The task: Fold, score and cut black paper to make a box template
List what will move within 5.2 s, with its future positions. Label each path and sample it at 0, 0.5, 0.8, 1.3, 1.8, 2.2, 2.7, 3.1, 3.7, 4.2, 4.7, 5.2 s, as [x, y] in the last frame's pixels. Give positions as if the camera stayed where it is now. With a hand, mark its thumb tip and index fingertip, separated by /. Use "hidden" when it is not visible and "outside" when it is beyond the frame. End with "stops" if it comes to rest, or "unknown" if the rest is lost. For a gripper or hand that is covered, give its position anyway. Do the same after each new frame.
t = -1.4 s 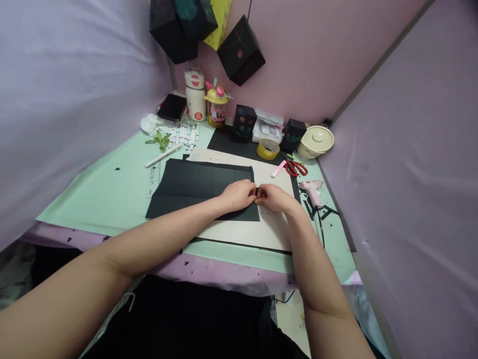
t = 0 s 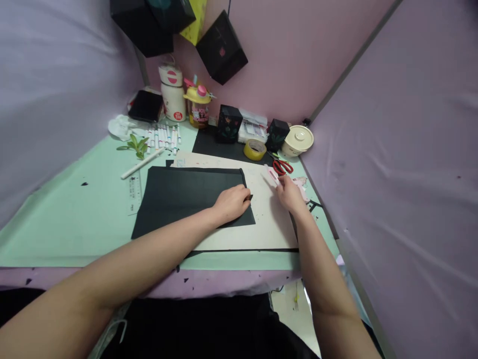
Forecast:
black paper sheet: [193, 196] [205, 195] stops
pink utility knife: [275, 177] [271, 213] [270, 214] [269, 215] [271, 221] [269, 199] [268, 201] [268, 195] [270, 214] [268, 221] [260, 194] [281, 167]
left hand: [247, 200]/[247, 203] [256, 209]/[254, 209] [255, 206]/[252, 208] [254, 206]/[252, 208] [254, 205]/[252, 208] [256, 204]/[253, 206] [252, 207]/[256, 209] [255, 212]/[255, 212] [255, 207]/[253, 208] [253, 206]/[250, 208] [255, 206]/[251, 207] [255, 213]/[257, 212]
right hand: [269, 185]/[271, 179] [284, 222]/[274, 210] [284, 218]/[273, 210] [281, 219]/[270, 211] [284, 227]/[272, 220] [261, 206]/[261, 202] [262, 214]/[267, 217] [260, 204]/[262, 209] [280, 220]/[275, 216] [278, 225]/[272, 222] [258, 202]/[258, 200] [277, 176]/[275, 175]

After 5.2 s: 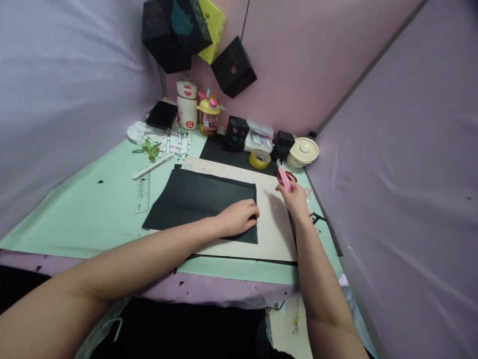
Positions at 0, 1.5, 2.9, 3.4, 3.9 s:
black paper sheet: [206, 201] [233, 191] [230, 203] stops
pink utility knife: [284, 177] [225, 223] [199, 255] [198, 253] [201, 223]
left hand: [256, 221]/[258, 221] [211, 215]/[217, 209] unknown
right hand: [280, 186]/[278, 185] [228, 226]/[226, 230] [211, 245]/[200, 238] [201, 244]/[202, 246] [201, 225]/[202, 229]

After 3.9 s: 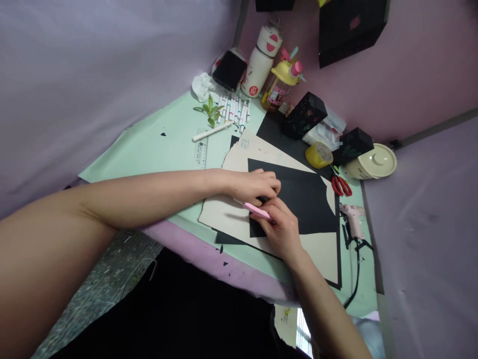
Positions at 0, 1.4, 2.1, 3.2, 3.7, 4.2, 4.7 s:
pink utility knife: [256, 210] [260, 199] [253, 235] [249, 236] [277, 215] [276, 220] [275, 225]
right hand: [256, 213]/[255, 217] [258, 204]/[257, 207] [259, 234]/[254, 220] [257, 234]/[252, 220] [289, 224]/[288, 226] [289, 230]/[280, 217] [288, 233]/[279, 222]

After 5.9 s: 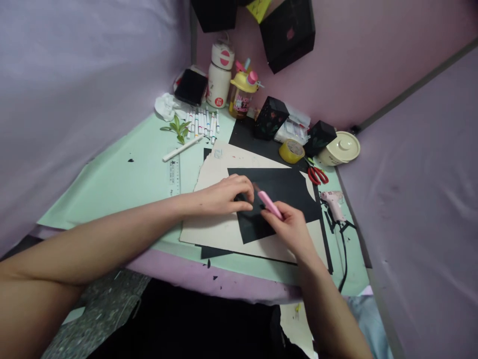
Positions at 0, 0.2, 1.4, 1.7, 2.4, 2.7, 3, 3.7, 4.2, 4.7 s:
black paper sheet: [273, 200] [274, 200] [267, 204] [269, 199] [293, 181] [269, 185] [261, 187] [263, 190] [267, 179] [265, 180]
pink utility knife: [269, 203] [338, 182] [331, 173] [340, 152] [419, 267] [261, 236] [322, 189] [316, 197] stops
left hand: [251, 203]/[249, 201] [237, 177]/[236, 175] [248, 189]/[244, 167] [250, 185]/[249, 158] [254, 184]/[263, 149] [243, 219]/[257, 217] [235, 218]/[248, 218] [234, 217]/[245, 214] [244, 182]/[237, 186] [248, 187]/[249, 177]
right hand: [269, 208]/[271, 214] [330, 191]/[334, 183] [306, 179]/[313, 186] [305, 163]/[319, 167] [325, 217]/[329, 233] [257, 227]/[255, 234] [306, 198]/[307, 201] [296, 230]/[277, 215] [293, 204]/[290, 212] [287, 205]/[291, 196]

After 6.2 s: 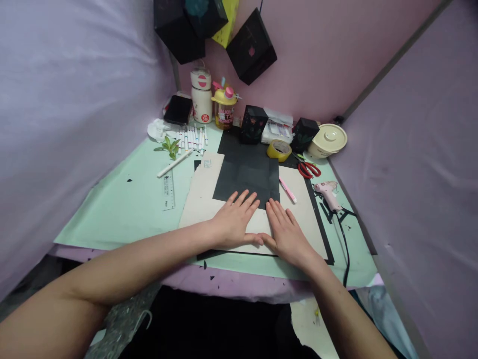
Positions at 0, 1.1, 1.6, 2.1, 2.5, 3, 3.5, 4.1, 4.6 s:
black paper sheet: [248, 181] [245, 185] [244, 183] [245, 182] [246, 183] [251, 184] [249, 190] [247, 198] [247, 200]
pink utility knife: [288, 191] [288, 191] [291, 182] [300, 205] [293, 213] [296, 226] [294, 230] [301, 253] [309, 265]
left hand: [264, 244]/[259, 202] [266, 212]/[261, 191] [266, 210]/[264, 192] [266, 210]/[267, 191] [265, 211]/[271, 195] [267, 224]/[274, 206] unknown
right hand: [257, 233]/[265, 205] [282, 220]/[282, 205] [296, 192]/[294, 193] [302, 212]/[298, 205] [297, 219]/[291, 209] [301, 232]/[289, 219] [299, 238]/[286, 224] [309, 270]/[295, 249] [311, 285]/[297, 260]

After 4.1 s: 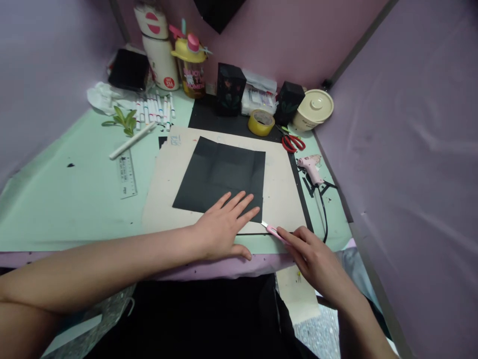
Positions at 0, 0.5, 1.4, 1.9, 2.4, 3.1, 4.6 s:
pink utility knife: [275, 233] [278, 244] [274, 242] [270, 243] [274, 245] [279, 232] [282, 227]
right hand: [288, 245]/[275, 226] [289, 259]/[276, 237] [283, 256]/[272, 236] [279, 257]/[268, 235] [282, 258]/[273, 236] [286, 246]/[280, 225] [294, 233]/[281, 220]

